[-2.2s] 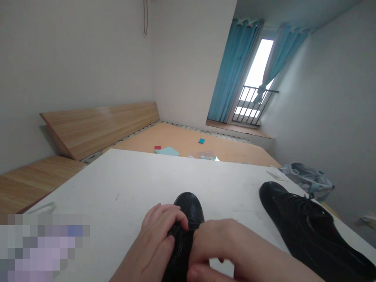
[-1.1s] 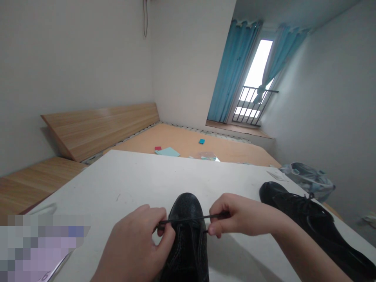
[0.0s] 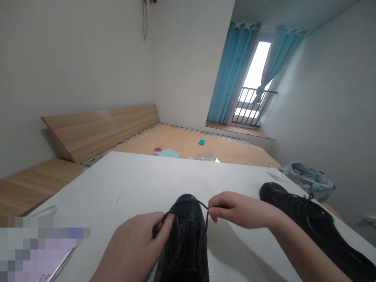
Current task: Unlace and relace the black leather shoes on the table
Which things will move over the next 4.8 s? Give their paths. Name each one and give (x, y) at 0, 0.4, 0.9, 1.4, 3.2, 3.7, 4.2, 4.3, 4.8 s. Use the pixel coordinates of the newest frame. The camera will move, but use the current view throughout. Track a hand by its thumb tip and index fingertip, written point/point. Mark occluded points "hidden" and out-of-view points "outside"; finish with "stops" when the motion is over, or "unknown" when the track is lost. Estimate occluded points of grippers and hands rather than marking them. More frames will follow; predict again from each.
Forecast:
black leather shoe: (185, 243) (187, 243) (187, 243) (187, 243) (190, 238) (187, 238) (190, 241) (190, 243) (175, 231)
black shoelace: (203, 206) (182, 198) (181, 190) (200, 215) (210, 216) stops
black insole: hidden hidden hidden hidden hidden hidden (261, 186) (211, 169) (203, 223)
left hand: (171, 215)/(166, 238) (163, 204)/(161, 217) (170, 208)/(167, 224) (175, 246)/(196, 225) (181, 253)/(196, 238) (174, 267)/(196, 238) (179, 251)/(177, 261) (175, 237)/(177, 255) (189, 256)/(181, 249)
right hand: (209, 215)/(216, 227) (212, 200)/(217, 209) (208, 190)/(207, 201) (193, 218)/(179, 215) (152, 279)/(141, 281) unknown

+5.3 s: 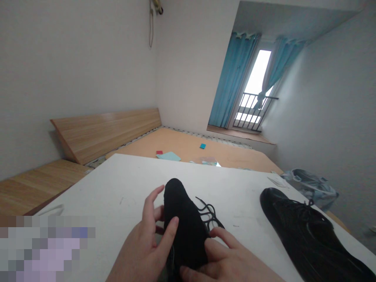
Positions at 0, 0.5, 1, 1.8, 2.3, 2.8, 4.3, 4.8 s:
black leather shoe: (179, 262) (181, 263) (184, 255) (181, 260) (180, 263) (184, 263) (185, 264) (195, 265)
black shoelace: (209, 215) (209, 215) (217, 230) (295, 185) (188, 234) (190, 255) (189, 245) (202, 264)
black insole: (186, 227) (188, 229) (191, 230) (190, 232) (187, 228) (190, 228) (188, 224) (194, 232)
left hand: (173, 214)/(164, 190) (176, 224)/(180, 225) (173, 216)/(180, 215) (173, 217)/(181, 215) (174, 222)/(180, 212) (184, 230)/(188, 237) (174, 251)/(183, 260) (174, 249)/(187, 259)
right hand: outside/(185, 274) (204, 239)/(194, 251) (210, 233)/(204, 224) (273, 199)/(220, 193) outside/(182, 228) outside (198, 274)/(203, 278) unknown

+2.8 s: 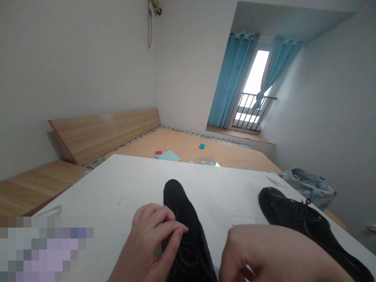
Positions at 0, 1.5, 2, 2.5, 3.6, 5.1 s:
black leather shoe: (182, 262) (183, 262) (191, 261) (199, 250) (133, 165) (133, 165)
black leather shoe: (311, 227) (311, 227) (311, 227) (311, 227) (311, 227) (196, 249)
black shoelace: (188, 255) (187, 245) (200, 263) (205, 230) (138, 156) (138, 156)
black shoelace: (302, 207) (302, 207) (302, 207) (302, 207) (302, 207) (204, 237)
black insole: (188, 227) (185, 223) (190, 230) (191, 217) (123, 150) (123, 150)
left hand: (182, 230)/(186, 236) (172, 250)/(181, 259) (172, 248)/(185, 258) (171, 244)/(190, 251) (176, 244)/(193, 248) (193, 278)/(200, 265)
right hand: outside (196, 273)/(200, 277) unknown

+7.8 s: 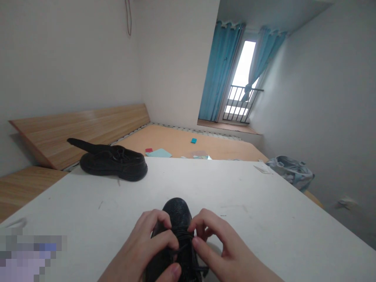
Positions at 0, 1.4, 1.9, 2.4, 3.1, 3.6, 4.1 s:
black shoelace: (185, 247) (180, 250) (137, 249) (181, 241) (199, 216) (175, 213) (197, 227)
right hand: (193, 240)/(189, 239) (216, 207)/(210, 219) (203, 230)/(191, 235) (191, 227)/(192, 242) (228, 206)/(233, 227) (195, 238)/(193, 240) (204, 233)/(201, 233)

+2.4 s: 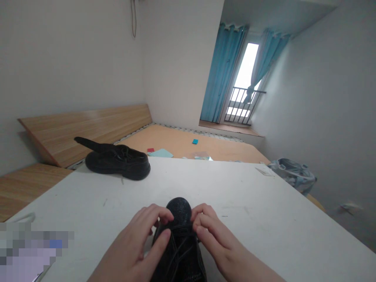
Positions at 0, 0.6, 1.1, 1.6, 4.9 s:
black shoelace: (185, 239) (203, 215) (180, 212) (200, 226) (210, 235)
left hand: (169, 228)/(171, 231) (171, 231)/(175, 232) (145, 231)/(162, 199) (162, 221)/(154, 234) (165, 259)/(181, 254)
right hand: (195, 225)/(196, 240) (232, 206)/(236, 226) (199, 235)/(197, 238) (207, 232)/(204, 232) unknown

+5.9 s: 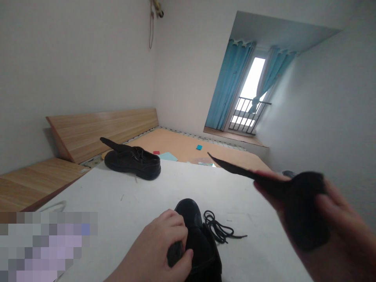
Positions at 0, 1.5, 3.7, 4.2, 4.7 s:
black leather shoe: (197, 243) (186, 255) (185, 253) (195, 258) (195, 240)
black shoelace: (219, 229) (219, 229) (194, 249) (206, 241) (200, 220)
black insole: (288, 192) (197, 233) (200, 234) (209, 235) (196, 213)
left hand: (183, 252)/(182, 260) (183, 227)/(185, 249) (178, 223)/(183, 232) (182, 225)/(188, 243) (183, 234)/(193, 249)
right hand: (278, 207)/(268, 209) (226, 264)/(211, 242) (246, 273)/(242, 276) unknown

